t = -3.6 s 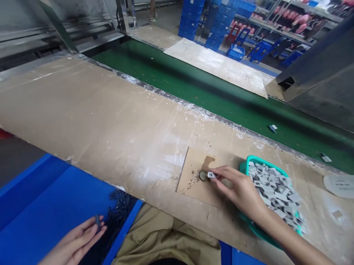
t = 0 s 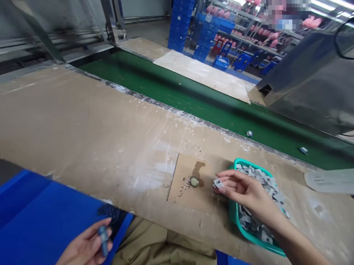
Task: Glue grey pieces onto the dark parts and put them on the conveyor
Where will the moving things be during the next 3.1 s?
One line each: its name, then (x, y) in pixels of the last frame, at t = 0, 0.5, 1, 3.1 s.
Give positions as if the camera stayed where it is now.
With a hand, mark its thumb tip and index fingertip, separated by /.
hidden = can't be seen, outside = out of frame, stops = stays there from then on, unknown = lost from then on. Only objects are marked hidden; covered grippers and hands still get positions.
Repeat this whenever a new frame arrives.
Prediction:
grey plastic piece: (218, 184) (194, 183) (193, 206) (298, 153)
dark blue plastic part: hidden (161, 208) (190, 200) (296, 153)
right hand: (220, 188)/(218, 181) (198, 184)/(195, 181) (197, 209)/(200, 206) (237, 188)/(226, 184)

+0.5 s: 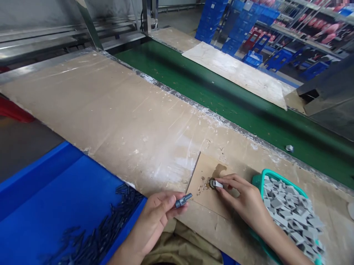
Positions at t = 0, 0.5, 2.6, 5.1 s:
grey plastic piece: (218, 184) (225, 208) outside outside
dark blue plastic part: (184, 200) (211, 199) outside outside
grey plastic piece: hidden hidden (275, 203) (316, 143)
left hand: (179, 197)/(181, 196) (212, 200)/(204, 191) unknown
right hand: (220, 185)/(216, 181) (225, 211)/(225, 209) (272, 200)/(255, 193) (274, 186)/(264, 182)

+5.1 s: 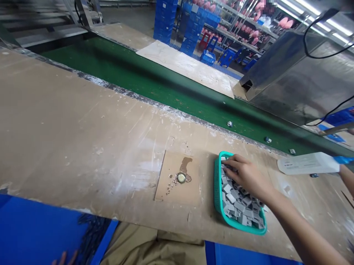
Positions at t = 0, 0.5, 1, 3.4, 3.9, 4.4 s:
grey plastic piece: (224, 160) (228, 165) (195, 182) (236, 135) stops
dark blue plastic part: hidden hidden outside (233, 135) stops
grey plastic piece: hidden hidden hidden hidden (257, 183) (227, 182)
right hand: (226, 167)/(221, 165) (234, 164)/(229, 164) (193, 189)/(189, 179) (247, 138)/(246, 135) (257, 184)/(256, 183) (229, 186)/(228, 173)

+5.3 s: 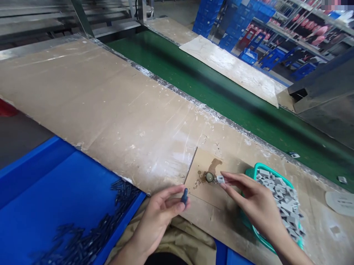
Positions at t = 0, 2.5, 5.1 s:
grey plastic piece: (220, 179) outside outside
grey plastic piece: hidden (221, 177) (294, 134)
left hand: (186, 202)/(184, 189) (110, 214)/(111, 207) unknown
right hand: (224, 186)/(220, 177) (223, 180)/(218, 174) (274, 175)/(268, 172)

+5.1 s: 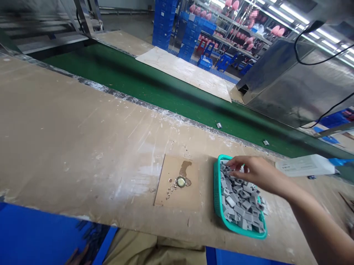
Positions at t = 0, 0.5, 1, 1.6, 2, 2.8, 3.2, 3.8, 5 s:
grey plastic piece: hidden (230, 163) (199, 185) (176, 188) (171, 213) (182, 170) (222, 132) stops
dark blue plastic part: hidden hidden hidden outside (115, 231) (174, 169) (217, 151) stops
right hand: (231, 167)/(228, 165) (230, 164)/(227, 160) (205, 185)/(203, 179) (187, 186)/(185, 182) (185, 208)/(187, 202) (190, 170)/(192, 167) (225, 128)/(225, 129) (226, 170)/(221, 164) (190, 188)/(190, 181)

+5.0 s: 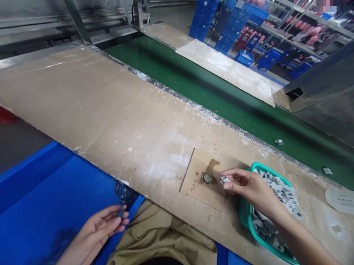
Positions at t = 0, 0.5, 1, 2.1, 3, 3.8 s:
grey plastic piece: (225, 180) (208, 178) (215, 196) (292, 145) stops
dark blue plastic part: (121, 212) (141, 227) (200, 193) (289, 143) stops
grey plastic piece: hidden hidden hidden hidden (259, 190) (241, 185)
dark blue plastic part: hidden hidden hidden hidden (130, 195) (122, 207)
left hand: (122, 217)/(122, 209) (150, 237)/(144, 223) (208, 205)/(199, 193) (119, 193)/(118, 186) (133, 199)/(132, 194) (127, 210)/(125, 201)
right hand: (221, 183)/(220, 177) (213, 180)/(208, 178) (216, 203)/(218, 196) (261, 170)/(259, 168) (258, 192)/(253, 186) (242, 187)/(235, 174)

